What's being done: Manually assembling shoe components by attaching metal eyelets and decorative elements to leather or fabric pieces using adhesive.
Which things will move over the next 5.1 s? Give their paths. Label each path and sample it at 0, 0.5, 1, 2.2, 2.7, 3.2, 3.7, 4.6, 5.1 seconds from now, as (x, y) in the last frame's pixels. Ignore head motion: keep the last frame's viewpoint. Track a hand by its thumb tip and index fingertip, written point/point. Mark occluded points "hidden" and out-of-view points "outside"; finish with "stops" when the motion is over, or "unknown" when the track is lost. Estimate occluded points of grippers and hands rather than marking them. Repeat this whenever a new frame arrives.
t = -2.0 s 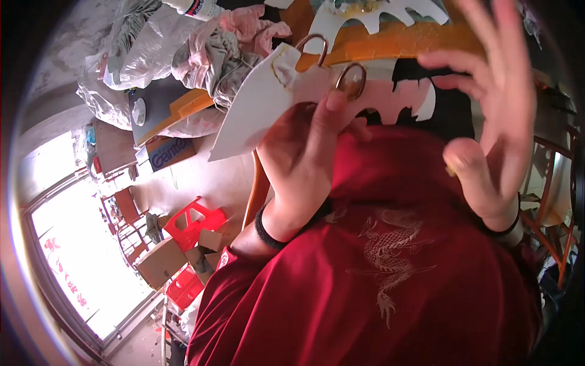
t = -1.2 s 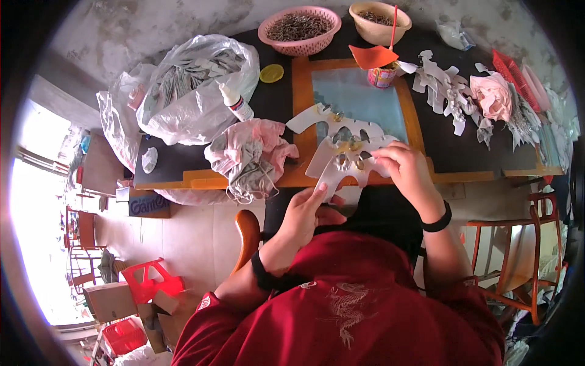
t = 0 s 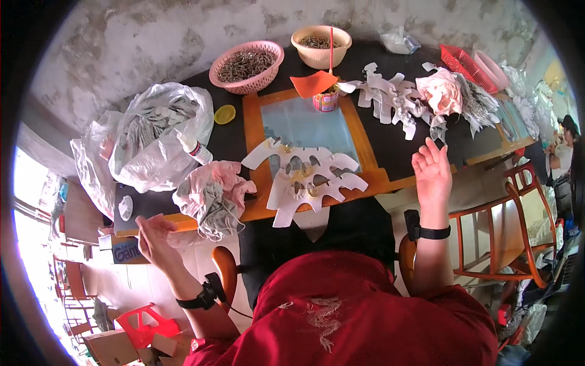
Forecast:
crumpled pink and grey rag: (215, 196) (215, 196) (226, 190) (225, 196) (210, 197) (201, 193) (205, 200) (208, 198) (208, 195)
left hand: (140, 219)/(158, 214) (200, 185)/(178, 168) (216, 184)/(206, 178) (197, 182)/(197, 178) (186, 183)/(191, 191) (202, 200)/(191, 189) (190, 193)/(180, 187) (201, 207)/(197, 198) (191, 192)/(193, 187)
right hand: (445, 149)/(426, 140) (400, 143)/(425, 121) (392, 148)/(399, 131) (212, 190)/(216, 191) (212, 199)/(211, 193) (207, 198)/(204, 198) (231, 175)/(221, 171) (211, 201)/(207, 188) (228, 209)/(211, 199)

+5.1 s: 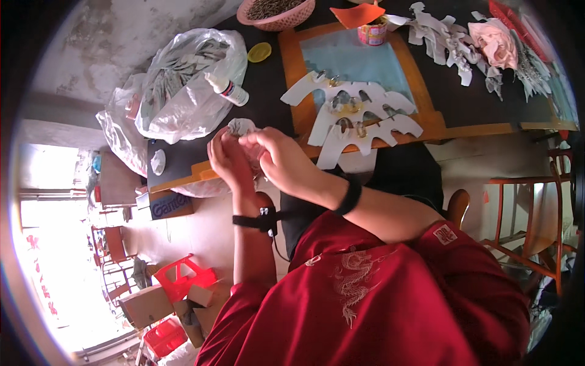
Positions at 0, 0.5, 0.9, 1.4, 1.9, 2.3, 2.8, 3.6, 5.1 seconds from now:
crumpled pink and grey rag: (245, 137) (243, 149) stops
left hand: (226, 136)/(228, 130) (313, 181)/(292, 182) (359, 172)/(368, 165) (290, 178)/(369, 178) (269, 168)/(362, 169) (264, 179)/(332, 164) (364, 222)/(359, 192) (355, 220)/(352, 214) (310, 187)/(370, 207)
right hand: (267, 151)/(248, 141) (404, 128)/(401, 122) (409, 138)/(403, 138) (368, 197)/(371, 180) (437, 154)/(410, 171) (384, 185)/(393, 172) (362, 210)/(382, 192) (355, 221)/(371, 203) (367, 209)/(375, 210)

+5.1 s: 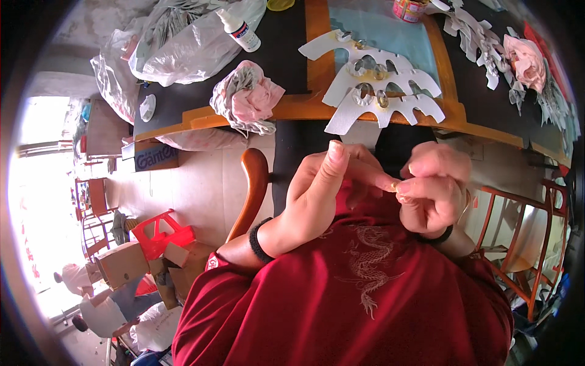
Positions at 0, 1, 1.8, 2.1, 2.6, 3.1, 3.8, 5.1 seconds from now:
left hand: (332, 145)/(391, 183) (372, 178)/(369, 154) (323, 128)/(312, 74) (301, 129)/(323, 101) (272, 158)/(308, 171) (309, 171)/(396, 151) (349, 133)/(401, 181) (40, 227)/(42, 220)
right hand: (386, 185)/(399, 187) (419, 167)/(369, 163) (464, 163)/(360, 147) (465, 161)/(358, 153) (470, 159)/(363, 167) (403, 181)/(432, 147) (448, 177)/(434, 175) (573, 168)/(552, 171)

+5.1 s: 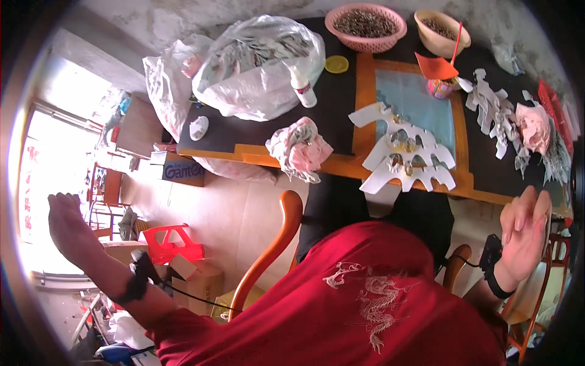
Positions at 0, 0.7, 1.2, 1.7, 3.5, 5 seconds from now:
small white spray bottle: (302, 87) (307, 85) (299, 113) (328, 237) (240, 241) (239, 242)
left hand: (72, 194)/(75, 189) (324, 84)/(293, 70) (302, 103)/(266, 62) (344, 254)/(317, 191) (247, 234)/(227, 221) (247, 236)/(228, 223)
right hand: (545, 216)/(530, 222) (521, 280)/(507, 271) (463, 213)/(450, 198) (381, 217)/(376, 222) (240, 226)/(231, 219) (244, 231)/(234, 220)

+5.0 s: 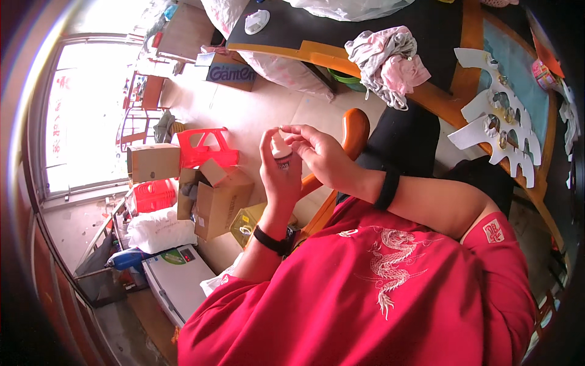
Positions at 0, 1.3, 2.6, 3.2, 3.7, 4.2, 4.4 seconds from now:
crumpled pink and grey rag: (388, 65) (388, 65) (399, 54) stops
small white spray bottle: (282, 156) outside (402, 7) stops
left hand: (294, 151)/(274, 131) outside (393, 66)/(395, 54) (384, 70)/(385, 54) (395, 74)/(396, 62) (397, 68)/(390, 56) (393, 66)/(386, 52)
right hand: (293, 144)/(283, 128) (347, 125)/(339, 123) (410, 90)/(397, 72) (420, 88)/(402, 75) (413, 89)/(400, 79) (422, 95)/(402, 78) (428, 101)/(407, 82)

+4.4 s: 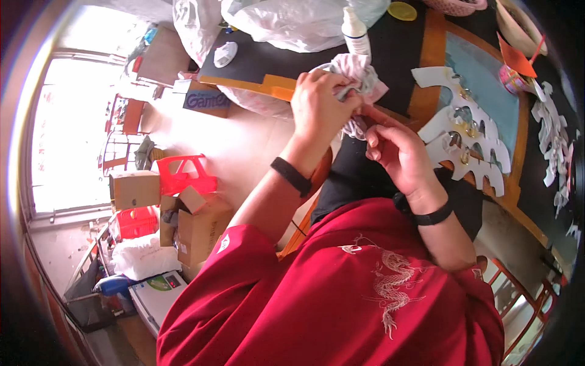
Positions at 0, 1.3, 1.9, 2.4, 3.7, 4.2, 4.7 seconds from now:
left hand: (350, 95)/(343, 82) (348, 114)/(353, 103) (349, 102)/(346, 100) (326, 101)/(332, 87) (349, 122)/(267, 57) (381, 176)/(403, 174) (415, 245)/(389, 119)
right hand: (383, 128)/(363, 111) (369, 124)/(354, 116) (388, 140)/(367, 121) (420, 143)/(383, 114) (457, 230)/(415, 163) (441, 244)/(410, 185) (437, 270)/(431, 230)

